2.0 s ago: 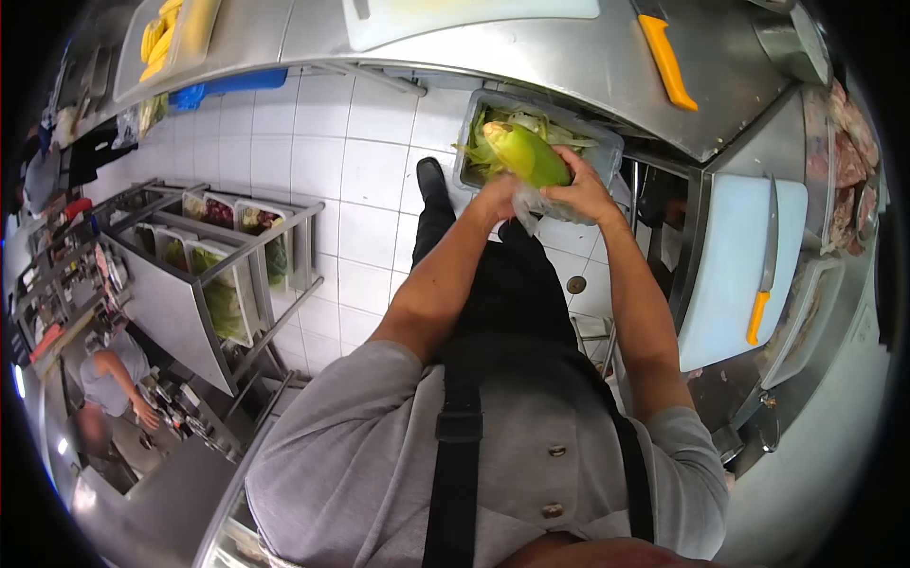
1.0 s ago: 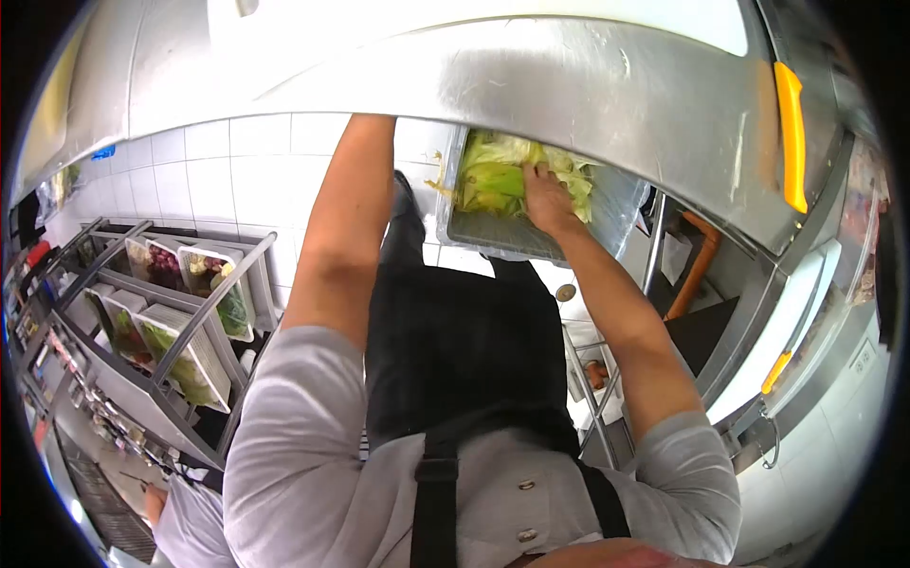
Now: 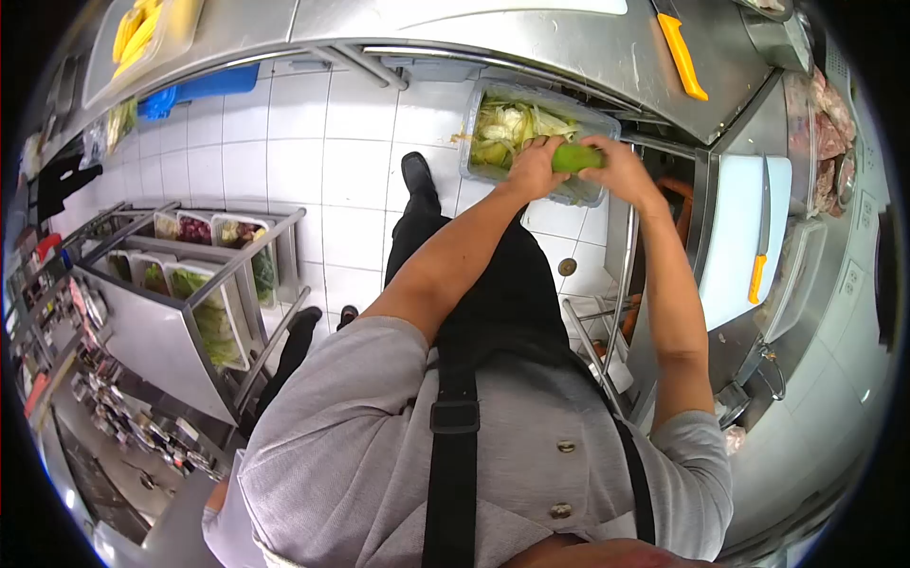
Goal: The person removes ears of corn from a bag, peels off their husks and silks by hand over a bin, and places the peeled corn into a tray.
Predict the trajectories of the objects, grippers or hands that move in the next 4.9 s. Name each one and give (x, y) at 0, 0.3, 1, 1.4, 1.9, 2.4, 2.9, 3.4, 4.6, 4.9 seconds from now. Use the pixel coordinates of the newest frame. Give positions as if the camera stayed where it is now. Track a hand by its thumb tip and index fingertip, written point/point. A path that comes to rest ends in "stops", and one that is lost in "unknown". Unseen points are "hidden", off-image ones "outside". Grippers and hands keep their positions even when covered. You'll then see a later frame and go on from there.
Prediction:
ear of corn: (572, 158) (563, 163) (617, 176) (642, 161) (641, 148) (624, 156) (580, 118) (509, 115) (527, 138) (547, 142)
left hand: (564, 182)/(563, 141) (473, 122)/(437, 129) (621, 191)/(606, 154) (659, 185)/(629, 134) (651, 185)/(618, 140) (664, 207)/(626, 143) (564, 117)/(581, 83) (487, 82)/(493, 100) (486, 86)/(524, 99) (523, 81)/(553, 107)
right hand: (581, 171)/(581, 143) (590, 169)/(592, 148) (637, 182)/(640, 157) (682, 158)/(675, 137) (668, 130)/(664, 124) (657, 112)/(637, 120) (595, 89)/(592, 97) (550, 88)/(528, 102) (537, 142)/(530, 129) (548, 130)/(528, 123)

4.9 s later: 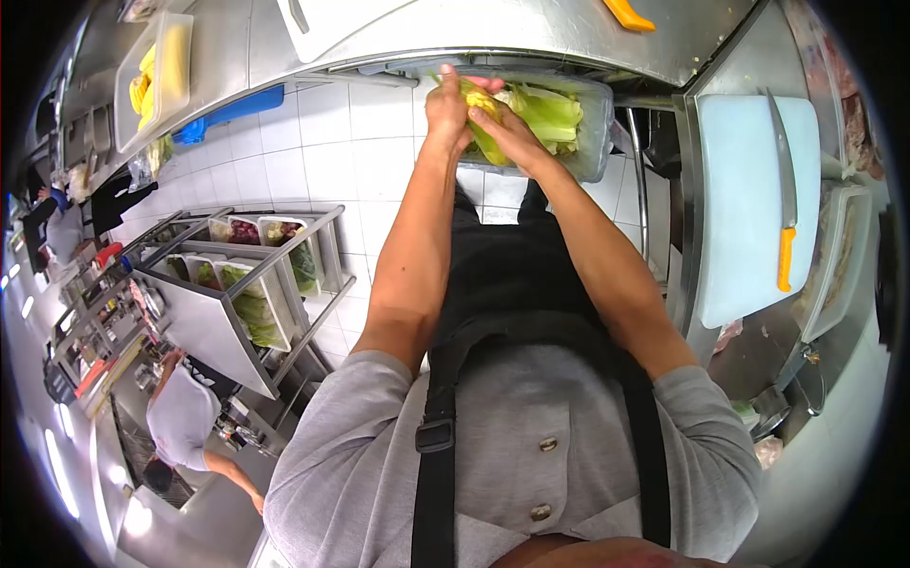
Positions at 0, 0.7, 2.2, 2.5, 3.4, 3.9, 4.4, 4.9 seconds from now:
ear of corn: (483, 121) (514, 117) (506, 120) (485, 117) (515, 104) (520, 139) (557, 140) (567, 144)
left hand: (440, 68)/(481, 85) (485, 79)/(512, 103) (479, 87)/(500, 91) (478, 82)/(483, 88) (497, 83)/(497, 93) (460, 87)/(472, 96) (525, 137)/(529, 105) (536, 129)/(536, 116)
right hand: (473, 109)/(472, 106) (512, 107)/(521, 123) (509, 72)/(504, 78) (514, 73)/(503, 79) (500, 99)/(508, 102) (509, 139)/(516, 131) (573, 164)/(577, 144) (564, 154)/(568, 149)

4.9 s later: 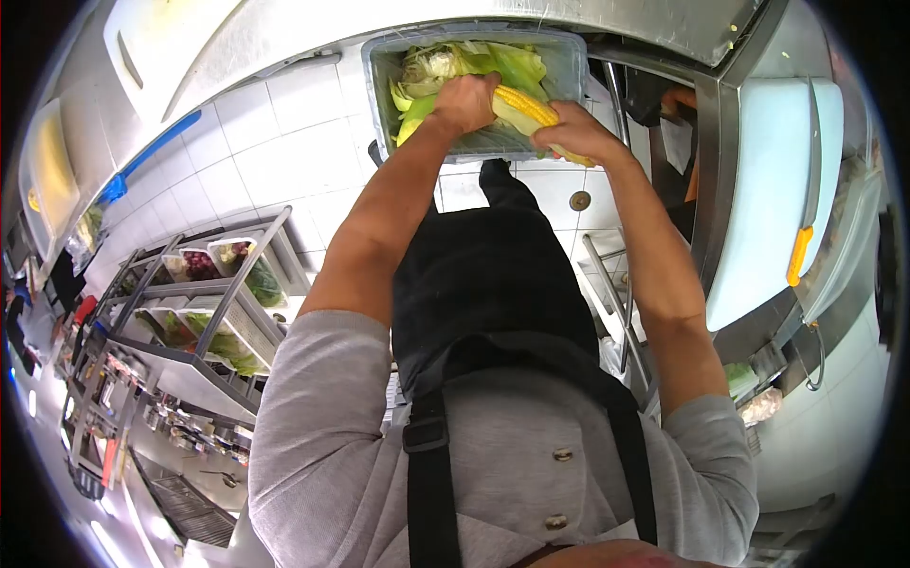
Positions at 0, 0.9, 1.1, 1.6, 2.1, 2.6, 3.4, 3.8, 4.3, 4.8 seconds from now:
ear of corn: (535, 121) (458, 116) (442, 108) (538, 149) (521, 132) (494, 79) (491, 73) (467, 72) (472, 77) (486, 110)
left hand: (490, 104)/(488, 86) (439, 87)/(465, 106) (416, 90)/(432, 108) (453, 86)/(444, 85) (448, 92)/(435, 92) (492, 117)/(469, 95) (487, 93)/(468, 93) (440, 72)/(445, 84) (464, 97)/(441, 92) (491, 153)/(474, 121)
right hand: (534, 140)/(536, 128) (510, 77)/(521, 81) (482, 89)/(490, 88) (526, 160)/(541, 146) (515, 144)/(524, 128) (510, 56)/(508, 51) (529, 53)/(519, 62) (514, 77)/(511, 84) (482, 102)/(486, 102) (510, 44)/(504, 65)

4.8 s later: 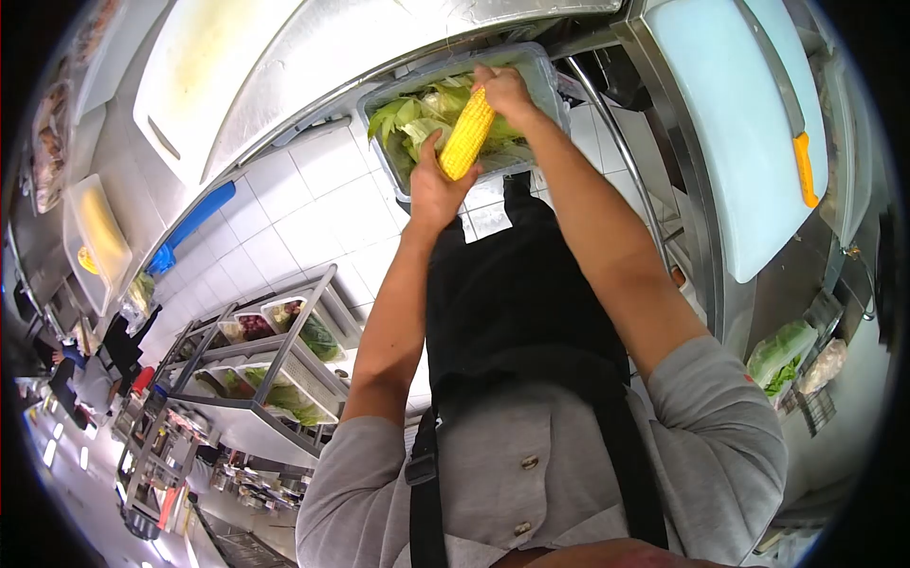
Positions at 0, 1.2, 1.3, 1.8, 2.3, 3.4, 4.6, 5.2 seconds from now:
ear of corn: (468, 132) (467, 107) (478, 130) (387, 177) (393, 177) (353, 252) (334, 255) (371, 199)
grey plastic waste bin: (464, 119) (464, 119) (464, 119) (464, 119) (464, 124) hidden outside outside
left hand: (478, 167)/(456, 143) (470, 137)/(443, 120) (483, 159)/(457, 139) (399, 197)/(401, 191) (414, 191)/(410, 195) (366, 262)/(370, 257) (343, 263)/(340, 253) (384, 213)/(372, 207)
right hand: (474, 69)/(477, 89) (443, 102)/(483, 98) (476, 95)/(487, 95) (424, 146)/(404, 134) (518, 96)/(542, 77) (549, 197)/(547, 190) (389, 215)/(376, 205) (425, 36)/(420, 35)

